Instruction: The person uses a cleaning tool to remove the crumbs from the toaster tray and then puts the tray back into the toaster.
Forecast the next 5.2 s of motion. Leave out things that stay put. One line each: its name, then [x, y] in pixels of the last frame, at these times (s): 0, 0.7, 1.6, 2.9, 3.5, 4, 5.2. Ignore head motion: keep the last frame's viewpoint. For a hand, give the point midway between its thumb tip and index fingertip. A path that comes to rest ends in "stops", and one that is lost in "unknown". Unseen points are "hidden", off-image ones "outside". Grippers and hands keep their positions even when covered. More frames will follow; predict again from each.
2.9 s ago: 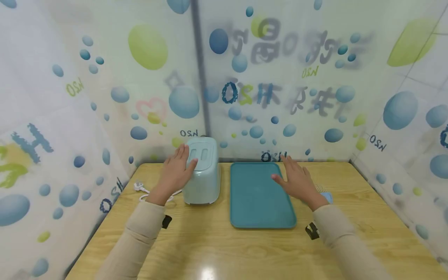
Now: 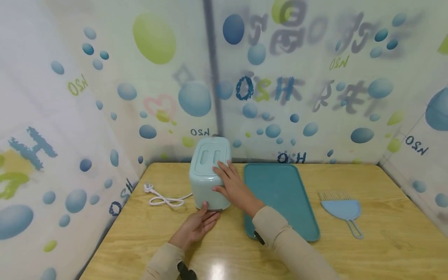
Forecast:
gray metal crumb tray: hidden [213, 212] [212, 215] [208, 233] [209, 239] [211, 242] [233, 220]
left hand: [205, 204] [207, 209] [204, 220] [198, 246] [199, 258] [201, 261] [219, 234]
right hand: [210, 179] [210, 178] [210, 178] [210, 178] [212, 176] [216, 177] [290, 184]

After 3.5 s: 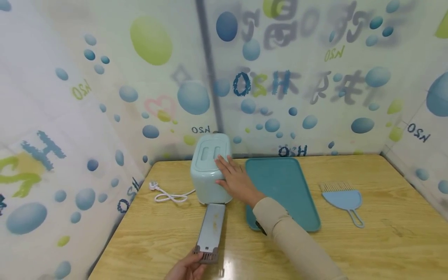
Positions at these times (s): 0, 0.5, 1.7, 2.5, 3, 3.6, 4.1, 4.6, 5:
gray metal crumb tray: [211, 232] [213, 234] [233, 213] [246, 195] [249, 194] [250, 197] stops
small light blue hand brush: [342, 199] [342, 199] [342, 199] [342, 199] [340, 197] [338, 199] [337, 193] [339, 191] [332, 180]
left hand: [201, 249] [203, 251] [219, 226] [231, 206] [234, 206] [235, 207] [237, 207] stops
right hand: [212, 171] [216, 172] [289, 177] [340, 204] [344, 210] [332, 215] [332, 200] [336, 192] [335, 183]

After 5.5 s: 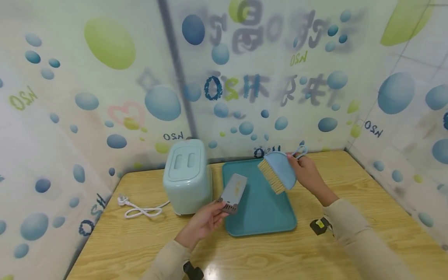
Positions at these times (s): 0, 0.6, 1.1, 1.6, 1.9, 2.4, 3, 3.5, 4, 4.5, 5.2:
gray metal crumb tray: [233, 193] [232, 200] [234, 211] [238, 209] [238, 208] [239, 208] [240, 209] [241, 209] [239, 209] stops
small light blue hand brush: [279, 170] [253, 189] [248, 194] [250, 191] [252, 190] [256, 188] [259, 187] [262, 186] [265, 189] stops
left hand: [222, 202] [225, 202] [227, 205] [230, 210] [229, 212] [229, 215] [230, 218] [231, 217] [230, 219] [229, 216] [229, 214]
right hand: [284, 156] [256, 171] [250, 178] [254, 181] [258, 180] [261, 179] [266, 177] [268, 176] stops

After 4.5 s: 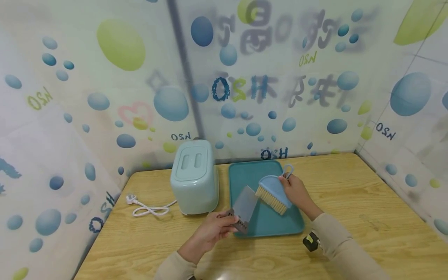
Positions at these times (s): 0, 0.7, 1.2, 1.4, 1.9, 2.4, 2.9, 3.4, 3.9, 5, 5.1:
gray metal crumb tray: [244, 208] [244, 207] [240, 218] [238, 220] [239, 223] [239, 221] [242, 216] [243, 213] stops
small light blue hand brush: [274, 191] [272, 192] [260, 203] [258, 206] [259, 208] [258, 207] [263, 202] [266, 197] [269, 195] [274, 193] [274, 193]
right hand: [278, 180] [277, 179] [266, 187] [264, 190] [264, 194] [264, 192] [270, 189] [274, 186] [278, 185] stops

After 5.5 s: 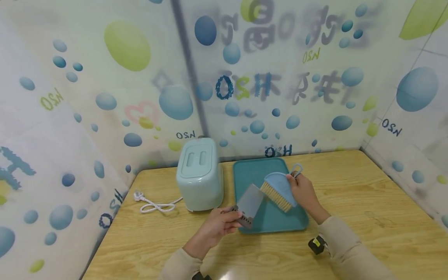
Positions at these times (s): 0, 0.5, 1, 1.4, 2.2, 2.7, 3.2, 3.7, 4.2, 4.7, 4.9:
gray metal crumb tray: [249, 205] [248, 206] [244, 215] [243, 219] [244, 213] [247, 209] [248, 209] [246, 207] [243, 202] stops
small light blue hand brush: [280, 189] [276, 192] [265, 201] [263, 206] [264, 200] [272, 192] [274, 189] [274, 188] [279, 190] [279, 192] [281, 189]
right hand: [286, 179] [285, 179] [272, 186] [271, 191] [271, 185] [280, 181] [282, 179] [282, 178] [285, 181] [287, 182] [291, 179]

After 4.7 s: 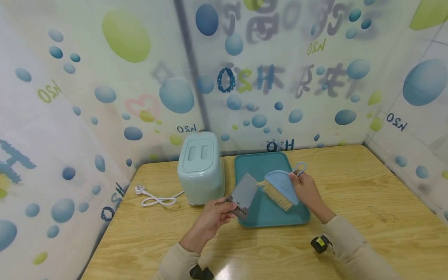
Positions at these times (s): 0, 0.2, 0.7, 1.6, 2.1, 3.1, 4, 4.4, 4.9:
gray metal crumb tray: [243, 195] [246, 194] [245, 193] [241, 205] [240, 208] [244, 202] [242, 198] [242, 197] [240, 195]
small light blue hand brush: [281, 187] [283, 184] [283, 184] [262, 197] [260, 197] [273, 185] [279, 185] [282, 184] [288, 187]
right hand: [289, 177] [293, 175] [292, 173] [271, 182] [271, 184] [281, 174] [287, 177] [290, 175] [295, 176]

